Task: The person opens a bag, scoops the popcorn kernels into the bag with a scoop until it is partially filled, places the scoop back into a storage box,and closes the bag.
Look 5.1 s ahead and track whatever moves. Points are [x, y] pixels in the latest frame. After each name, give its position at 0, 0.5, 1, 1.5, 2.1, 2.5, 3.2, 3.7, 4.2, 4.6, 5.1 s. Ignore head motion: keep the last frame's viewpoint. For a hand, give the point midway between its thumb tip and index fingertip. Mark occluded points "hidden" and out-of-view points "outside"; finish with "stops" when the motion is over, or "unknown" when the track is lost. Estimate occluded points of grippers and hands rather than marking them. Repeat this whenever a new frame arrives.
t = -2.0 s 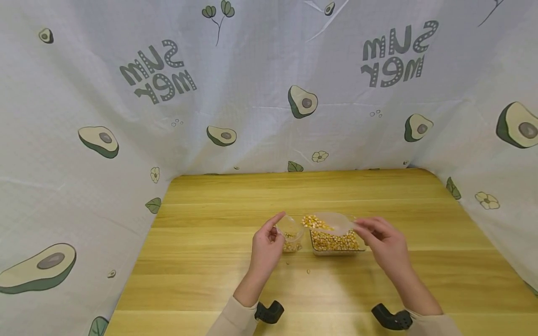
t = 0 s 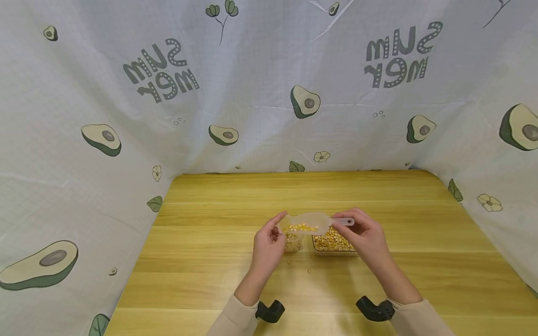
translucent plastic scoop: [311, 223] [313, 224] [315, 225] [319, 226] [336, 227] [350, 232] [357, 237] [357, 235] [350, 238] [345, 238] [341, 236]
right hand: [345, 224] [346, 225] [348, 229] [353, 233] [371, 233] [384, 238] [390, 241] [386, 240] [378, 243] [369, 244] [367, 242]

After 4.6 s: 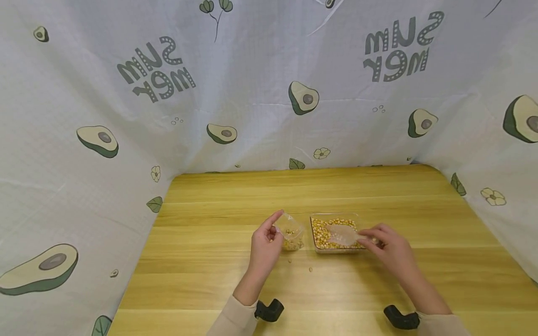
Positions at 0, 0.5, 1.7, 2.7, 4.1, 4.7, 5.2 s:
translucent plastic scoop: [346, 235] [342, 233] [342, 233] [345, 233] [340, 225] [328, 224] [319, 226]
right hand: [370, 241] [369, 239] [371, 239] [376, 239] [375, 231] [364, 229] [353, 228]

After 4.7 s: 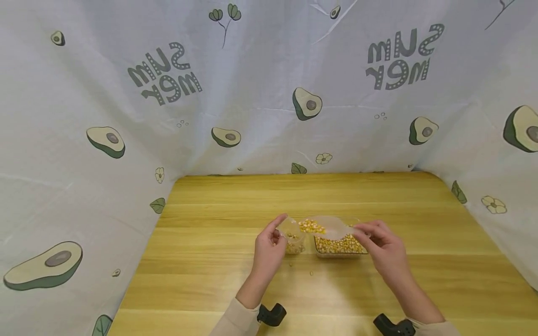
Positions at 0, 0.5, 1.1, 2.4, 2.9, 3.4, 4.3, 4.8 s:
translucent plastic scoop: [330, 228] [321, 229] [317, 228] [319, 228] [322, 231] [343, 231] [355, 239] [362, 239]
right hand: [365, 233] [355, 232] [352, 230] [355, 231] [358, 237] [379, 238] [388, 240] [397, 236]

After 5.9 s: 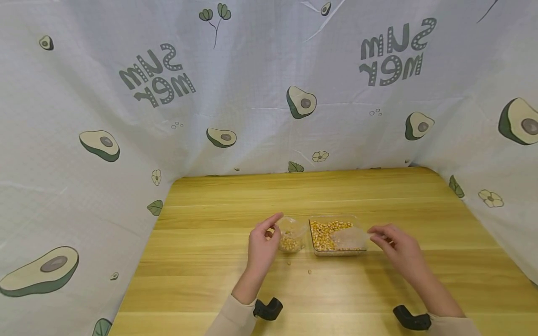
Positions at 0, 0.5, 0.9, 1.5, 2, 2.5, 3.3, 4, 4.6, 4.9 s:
translucent plastic scoop: [352, 238] [346, 239] [344, 238] [342, 238] [342, 238] [343, 236] [345, 235] [341, 227] [328, 221] [319, 221]
right hand: [382, 237] [373, 241] [370, 241] [370, 240] [372, 239] [375, 240] [378, 239] [374, 231] [361, 223] [354, 221]

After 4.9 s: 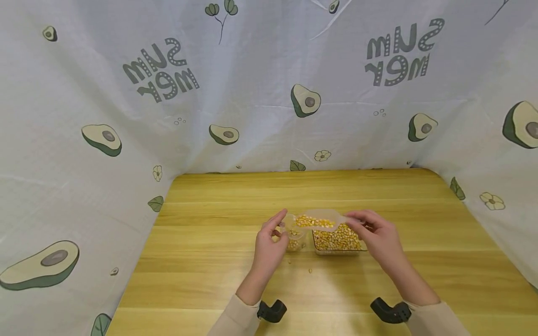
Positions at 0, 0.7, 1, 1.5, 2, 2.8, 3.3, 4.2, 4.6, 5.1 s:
translucent plastic scoop: [322, 220] [316, 221] [315, 221] [317, 220] [320, 221] [327, 224] [341, 225] [355, 234] [360, 232] [354, 232]
right hand: [357, 221] [349, 220] [350, 219] [354, 218] [357, 223] [364, 231] [378, 233] [389, 238] [391, 237] [382, 238]

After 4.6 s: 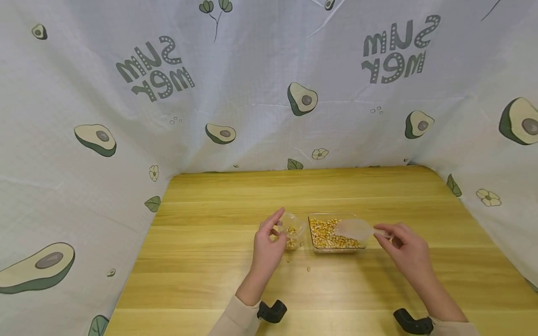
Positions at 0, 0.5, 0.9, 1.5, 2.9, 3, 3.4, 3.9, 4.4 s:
translucent plastic scoop: [357, 230] [351, 230] [346, 230] [341, 231] [339, 231] [339, 231] [342, 231] stops
right hand: [388, 235] [379, 236] [372, 237] [368, 239] [366, 236] [367, 237] [372, 238] [375, 238] [377, 239]

